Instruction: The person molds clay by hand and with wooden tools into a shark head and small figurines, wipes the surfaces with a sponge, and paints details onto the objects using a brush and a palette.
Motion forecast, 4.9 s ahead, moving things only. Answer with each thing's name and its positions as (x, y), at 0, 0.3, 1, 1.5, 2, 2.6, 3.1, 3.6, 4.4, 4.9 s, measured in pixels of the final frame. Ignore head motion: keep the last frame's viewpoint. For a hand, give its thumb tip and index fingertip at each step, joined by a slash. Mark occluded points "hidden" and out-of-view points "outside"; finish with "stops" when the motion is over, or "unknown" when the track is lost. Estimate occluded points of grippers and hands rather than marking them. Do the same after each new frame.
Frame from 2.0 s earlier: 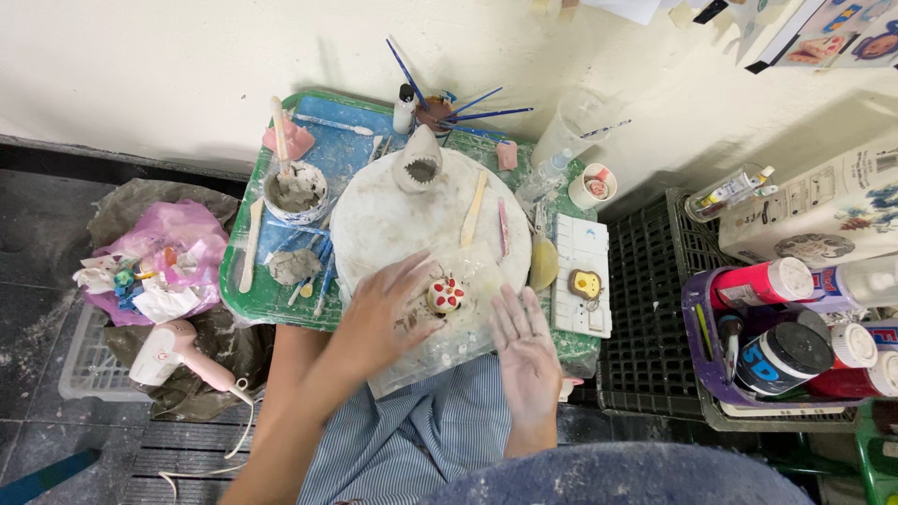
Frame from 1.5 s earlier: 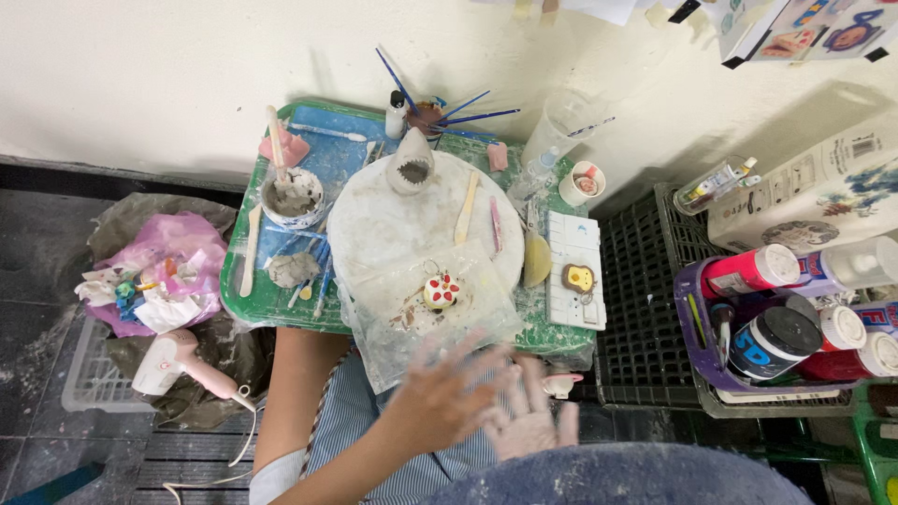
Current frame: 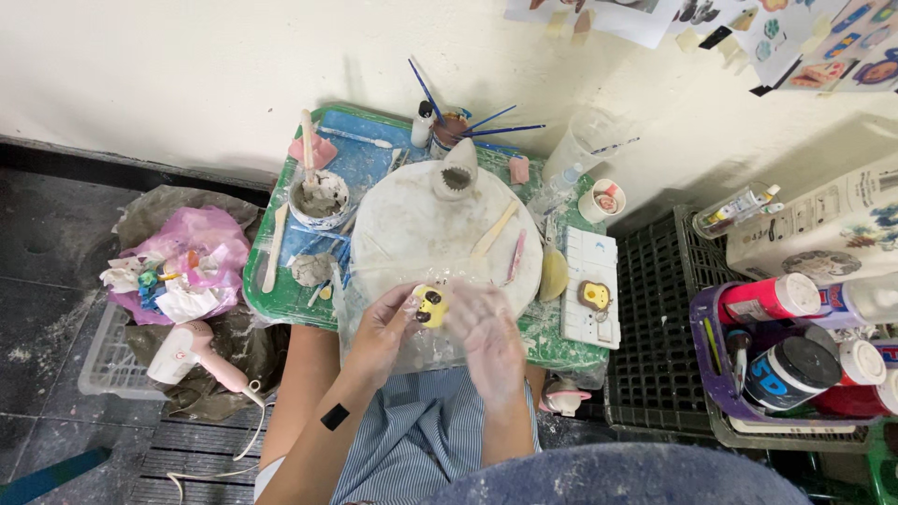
left hand: (415, 299)/(429, 286) (427, 309)/(425, 288) (421, 312)/(410, 285) (427, 317)/(407, 288) (433, 324)/(408, 298) (432, 325)/(407, 295) (436, 330)/(411, 304) (442, 335)/(416, 311) (422, 322)/(413, 295) (419, 322)/(417, 300)
right hand: (504, 306)/(481, 287) (457, 338)/(480, 331) (447, 336)/(464, 323) (443, 336)/(463, 321) (442, 340)/(466, 317) (456, 336)/(474, 318) (442, 342)/(471, 318) (448, 341)/(470, 327) (461, 336)/(458, 326) (453, 337)/(457, 328)

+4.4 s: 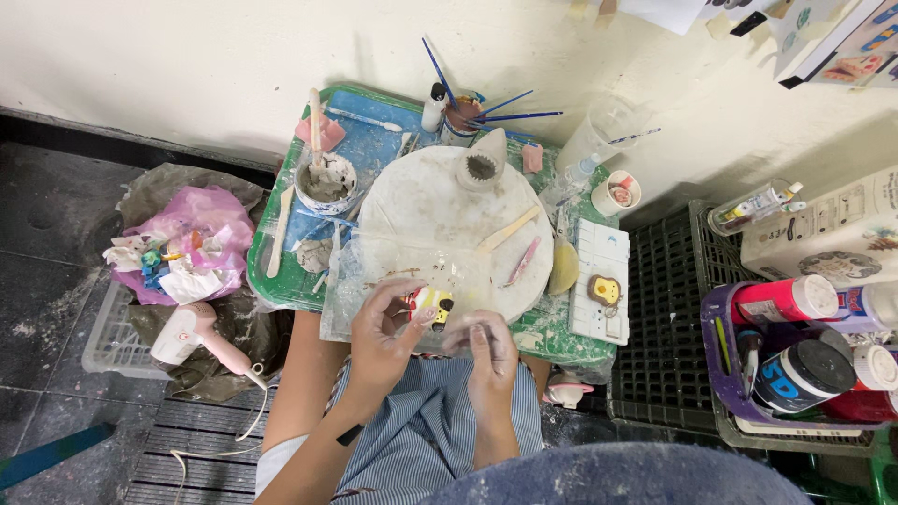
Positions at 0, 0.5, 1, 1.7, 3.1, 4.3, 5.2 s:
yellow clay figurine with strawberry topping: (431, 306) (430, 309) (437, 310) (443, 323) (438, 242) stops
brown toast-shaped clay figurine: (603, 289) (603, 289) (603, 289) (603, 289) (609, 288) (450, 293) (400, 285)
left hand: (430, 312)/(422, 285) (426, 312)/(425, 290) (438, 327)/(425, 291) (453, 349)/(434, 299) (445, 362)/(448, 332) (441, 337)/(422, 281) (404, 313)/(402, 252)
right hand: (469, 327)/(465, 317) (461, 328)/(464, 319) (447, 340)/(463, 323) (481, 330)/(471, 324) (599, 306)/(614, 267) (464, 304)/(453, 269) (522, 308)/(517, 276)

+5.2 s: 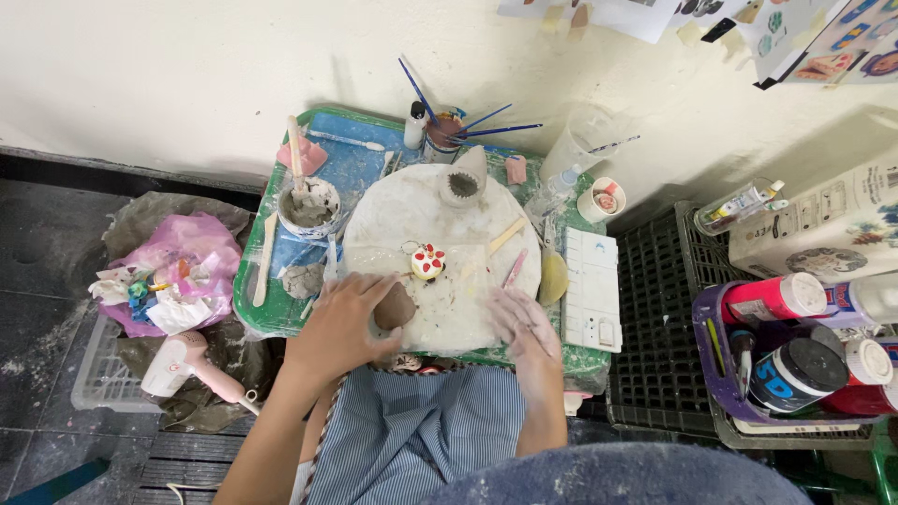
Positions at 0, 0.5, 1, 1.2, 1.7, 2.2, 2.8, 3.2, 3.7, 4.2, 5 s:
white folding paint palette: (592, 289) (592, 289) (592, 289) (600, 277) (611, 308) (619, 333) (634, 349) (650, 369) (613, 330) (516, 294) (414, 149)
left hand: (398, 336)/(393, 274) (518, 419)/(531, 359) (572, 374)/(582, 337) (580, 346)/(571, 305) (571, 359)/(575, 322) (570, 355)/(569, 316) (577, 351)/(568, 309) (581, 352)/(593, 317) (515, 321)/(520, 304) (408, 313)/(424, 298) (393, 272)/(393, 254)
right hand: (516, 323)/(509, 290) (535, 360)/(495, 329) (584, 293)/(615, 263) (575, 304)/(612, 272) (579, 339)/(613, 313) (641, 343)/(639, 319) (709, 384)/(686, 364) (722, 426)/(698, 397) (699, 390)/(671, 362) (629, 335)/(599, 304) (538, 188)/(533, 143)

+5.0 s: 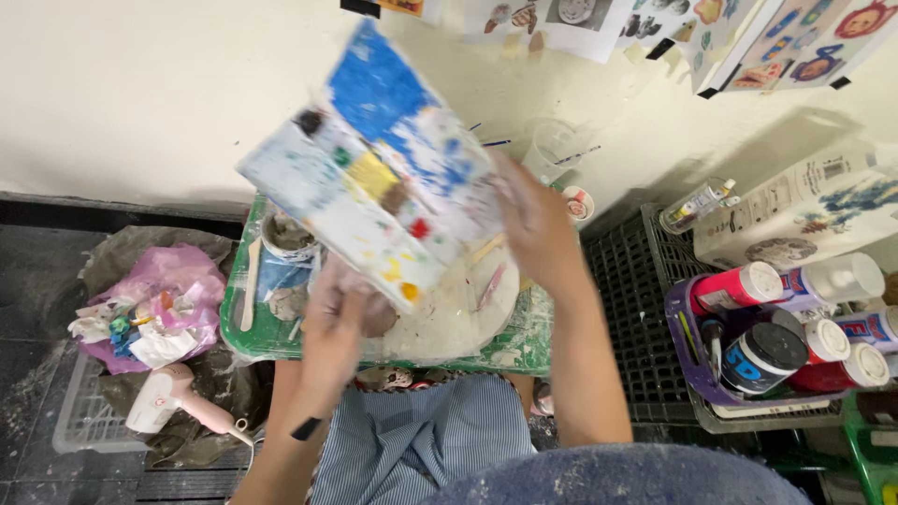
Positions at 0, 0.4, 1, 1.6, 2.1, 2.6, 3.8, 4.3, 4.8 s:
white folding paint palette: (382, 166) (622, 310) (601, 315) (597, 316) (575, 288) (576, 286) (598, 280) stops
blue flat paintbrush: (492, 143) (492, 143) (492, 143) (492, 143) (492, 143) (492, 143) (468, 126) (460, 144) (463, 142)
gray clay lump: (288, 303) (288, 303) (288, 303) (288, 303) (288, 303) (288, 303) (288, 303) (291, 306) (308, 191)
yellow sponge: (538, 269) (538, 269) (529, 248) (529, 241) (529, 241) (529, 241) hidden hidden hidden
left hand: (369, 284)/(369, 267) (536, 368)/(548, 340) (541, 321)/(529, 300) (564, 354)/(555, 321) (550, 356)/(540, 325) (533, 359)/(536, 338) (278, 326)/(259, 301) (301, 321)/(281, 287) (311, 211)/(293, 177)
right hand: (500, 195)/(492, 154) (723, 342)/(722, 321) (663, 329)/(665, 311) (679, 329)/(672, 314) (639, 276)/(633, 264) (629, 261)/(647, 242) (488, 112)/(484, 117) (480, 137)/(475, 137) (483, 134)/(478, 137)

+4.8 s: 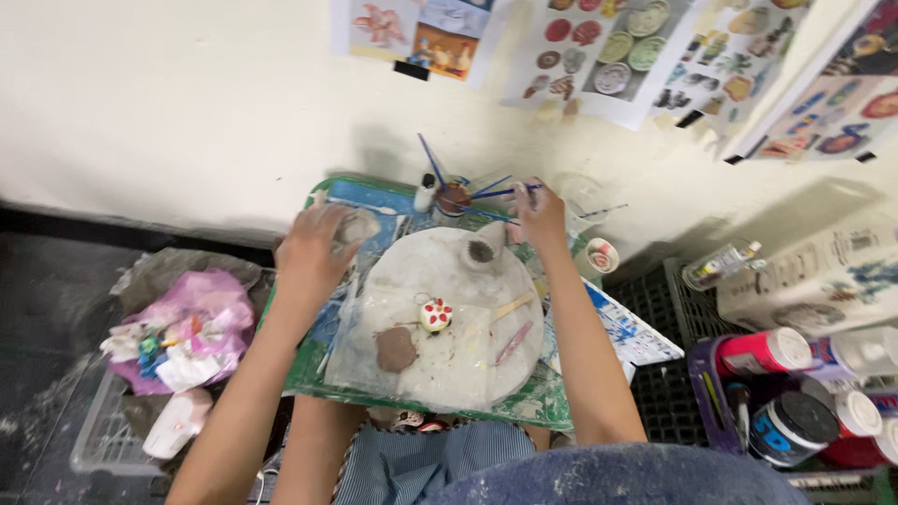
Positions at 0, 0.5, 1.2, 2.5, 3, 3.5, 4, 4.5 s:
blue flat paintbrush: (498, 192) (507, 192) (499, 191) (758, 333) outside outside outside outside
gray clay lump: (351, 229) (374, 226) (353, 176) stops
printed white tissue pack: (814, 278) (814, 278) (814, 278) (814, 278) (806, 278) (799, 270) (822, 270) outside
left hand: (353, 248)/(341, 217) (368, 221)/(382, 195) (140, 423)/(137, 405) (879, 232)/outside (828, 257)/(820, 259) (817, 251)/(810, 255) (849, 256)/(844, 260) outside
right hand: (518, 187)/(513, 189) (526, 190)/(523, 188) (515, 194)/(513, 190) (830, 377)/(815, 368) outside outside outside outside

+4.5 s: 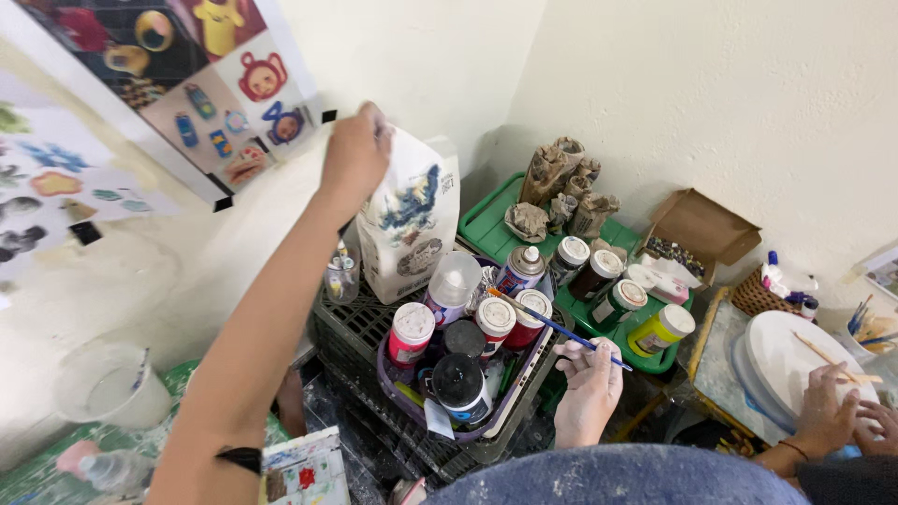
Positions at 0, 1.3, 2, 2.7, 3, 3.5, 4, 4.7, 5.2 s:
blue flat paintbrush: (558, 328) outside outside outside outside outside outside outside outside
white paper tissue: (384, 129) outside outside outside outside outside outside outside outside
printed white tissue pack: (407, 217) outside stops
left hand: (389, 131)/(380, 130) outside outside outside outside outside outside outside outside
right hand: (606, 348)/(592, 343) outside outside outside outside outside outside outside outside

